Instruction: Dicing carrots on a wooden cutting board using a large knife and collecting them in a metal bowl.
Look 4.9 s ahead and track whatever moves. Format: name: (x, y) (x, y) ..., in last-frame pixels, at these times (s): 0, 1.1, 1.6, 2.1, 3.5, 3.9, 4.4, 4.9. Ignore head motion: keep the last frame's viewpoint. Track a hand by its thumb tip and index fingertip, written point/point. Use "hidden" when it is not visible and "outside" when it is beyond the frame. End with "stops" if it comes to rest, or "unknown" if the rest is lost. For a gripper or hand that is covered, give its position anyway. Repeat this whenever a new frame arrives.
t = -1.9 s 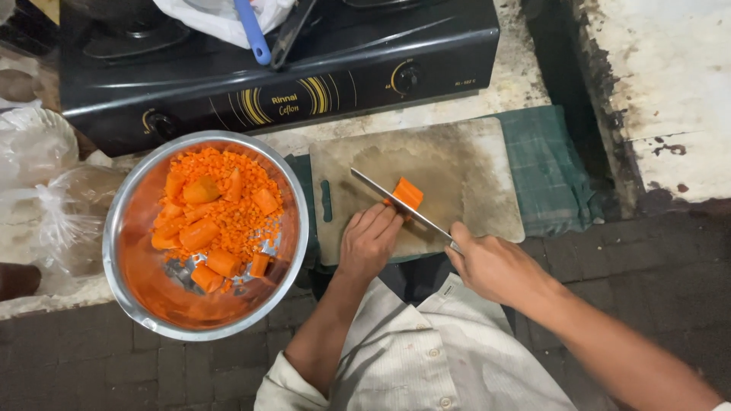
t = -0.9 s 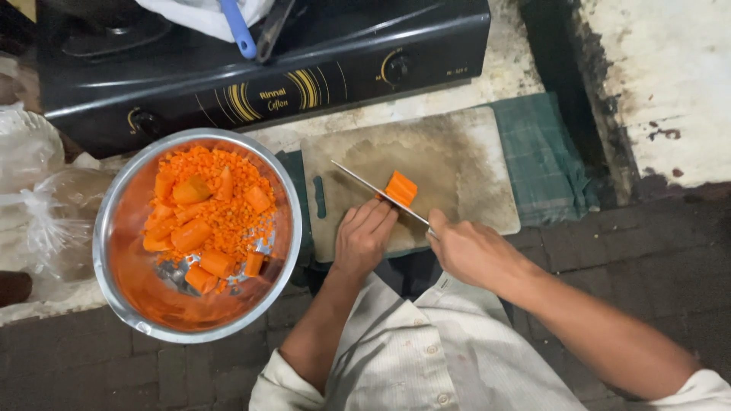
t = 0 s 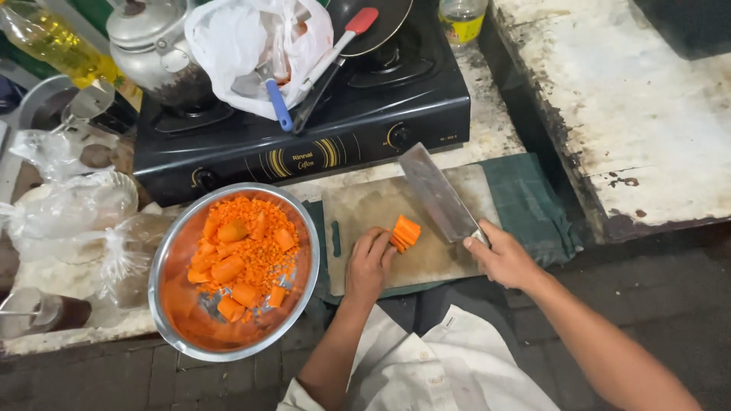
large steel cleaver: (443, 200) (443, 195) (443, 192) (441, 191) (413, 238) stops
left hand: (394, 247)/(390, 234) (420, 243)/(400, 217) (426, 241)/(402, 216) (403, 250)/(380, 221) (404, 262)/(386, 239) (408, 261)/(390, 240) (397, 259)/(390, 239) (383, 255)/(400, 243)
right hand: (468, 237)/(478, 248) (457, 232)/(467, 242) (458, 232)/(467, 241) (456, 235)/(467, 244) (440, 281)/(452, 281) (439, 286)/(451, 284) (441, 285)/(456, 285) (444, 281)/(459, 281)

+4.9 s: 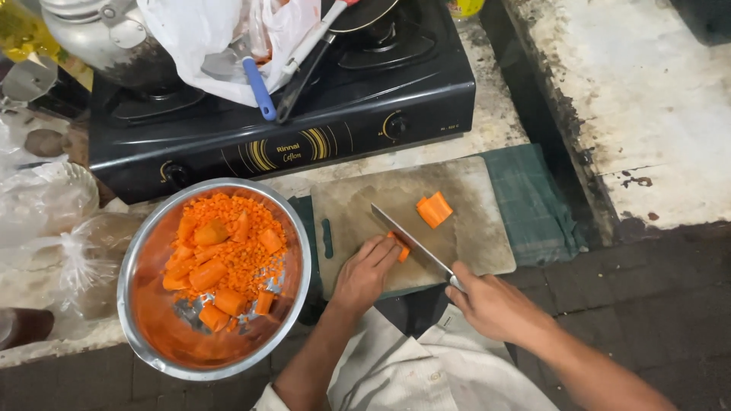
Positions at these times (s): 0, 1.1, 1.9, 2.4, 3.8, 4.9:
large steel cleaver: (415, 244) (398, 236) (404, 239) (393, 236) (393, 240) (391, 242)
right hand: (449, 291)/(465, 291) (433, 280)/(442, 275) (445, 280)/(451, 282) (428, 278)/(440, 273) (430, 280)/(439, 276) (432, 282)/(438, 275)

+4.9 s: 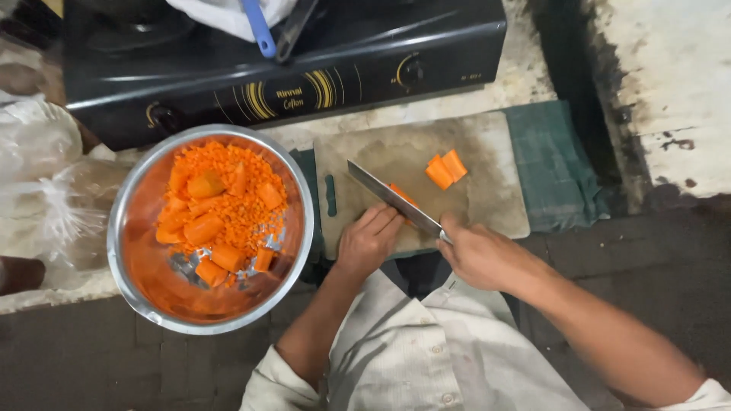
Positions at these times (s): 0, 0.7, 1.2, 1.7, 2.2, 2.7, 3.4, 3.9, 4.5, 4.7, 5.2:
large steel cleaver: (400, 202) (428, 169) (453, 194) (444, 205) (435, 209) (434, 209) (431, 212) (423, 212) (435, 211) (432, 207) (425, 201)
carrot piece cut into sticks and dice: (400, 202) (401, 201) (408, 207) (411, 220) (415, 211) (406, 217) (411, 217) (412, 215) (408, 214) stops
left hand: (399, 219)/(405, 217) (402, 220)/(404, 213) (409, 220)/(412, 192) (422, 235)/(394, 198) (416, 224)/(393, 193) (398, 236)/(393, 227) (417, 235)/(405, 223) (414, 231)/(411, 226) (410, 226)/(404, 223) stops
right hand: (444, 246)/(449, 239) (469, 225)/(470, 219) (484, 240)/(494, 249) (475, 245)/(478, 251) (466, 258)/(470, 258) (468, 261)/(471, 260) (464, 265)/(469, 265) (454, 269)/(462, 264) (462, 260)/(470, 249) (464, 256)/(471, 244) (458, 257)/(466, 246)

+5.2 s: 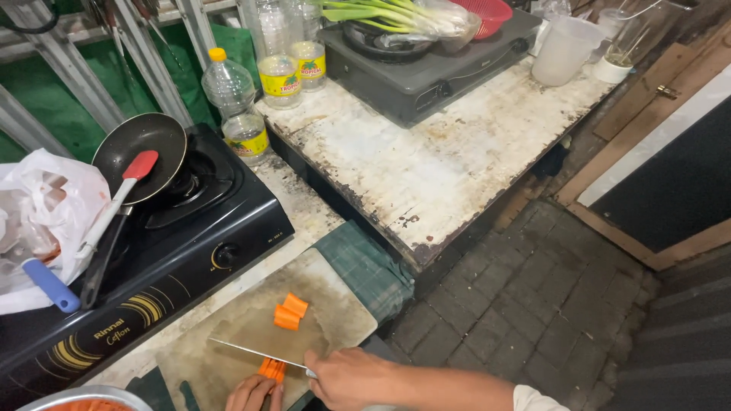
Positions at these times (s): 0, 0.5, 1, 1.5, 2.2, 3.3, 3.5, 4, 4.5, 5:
large steel cleaver: (263, 354) (264, 324) (256, 350) (311, 291) (273, 357) (271, 358) (244, 349) (250, 356) (247, 358) (222, 356)
left hand: (278, 381)/(274, 380) (239, 373)/(237, 352) (246, 362)/(252, 358) (267, 348)/(260, 354) (274, 382)/(266, 377) (259, 376)/(256, 380) (264, 380)/(258, 379) stops
right hand: (310, 384)/(318, 368) (315, 355)/(317, 352) (302, 371)/(302, 375) (346, 323)/(348, 324) (321, 382)/(334, 373) (314, 382)/(325, 368) (289, 365)/(301, 360) (298, 371)/(310, 370) (293, 377)/(305, 367) (269, 371)/(285, 365)

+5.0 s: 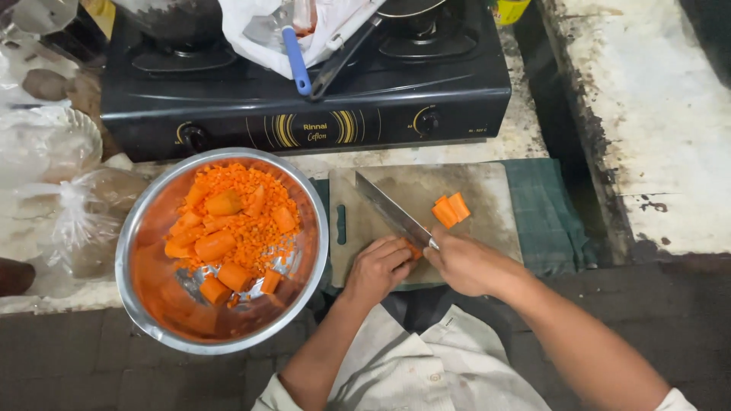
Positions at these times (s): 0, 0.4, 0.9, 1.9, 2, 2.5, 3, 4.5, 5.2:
large steel cleaver: (396, 211) (403, 223) (394, 221) (404, 228) (404, 229) (392, 215) (402, 227) (398, 231) (386, 216)
right hand: (431, 251)/(441, 255) (440, 265)/(451, 269) (431, 261)/(440, 264) (441, 270)/(450, 272) (440, 273)/(448, 273) (428, 250)/(434, 257) (439, 265)/(447, 271) (429, 273)/(443, 276) (421, 252)/(428, 257)

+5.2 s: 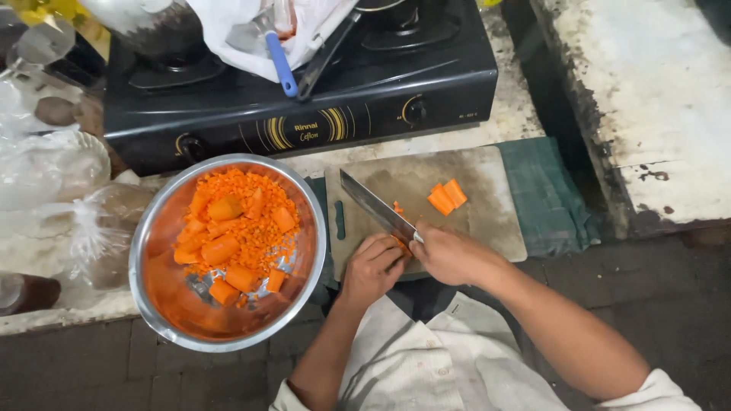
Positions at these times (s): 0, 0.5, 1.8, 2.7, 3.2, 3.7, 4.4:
large steel cleaver: (380, 209) (390, 221) (404, 188) (440, 195) (425, 209) (394, 223) (336, 235)
carrot piece cut into sticks and dice: (402, 243) (406, 250) (411, 239) (419, 223) hidden hidden hidden
left hand: (407, 255)/(405, 253) (407, 255)/(406, 252) (407, 251)/(407, 244) (447, 227)/(404, 188) (438, 214)/(404, 189) (391, 213)/(370, 189) (205, 208)/(234, 201)
right hand: (417, 241)/(426, 246) (425, 256)/(436, 259) (437, 239)/(443, 236) (466, 228)/(459, 236) (435, 254)/(431, 261) (401, 274)/(410, 284) (389, 281)/(399, 282)

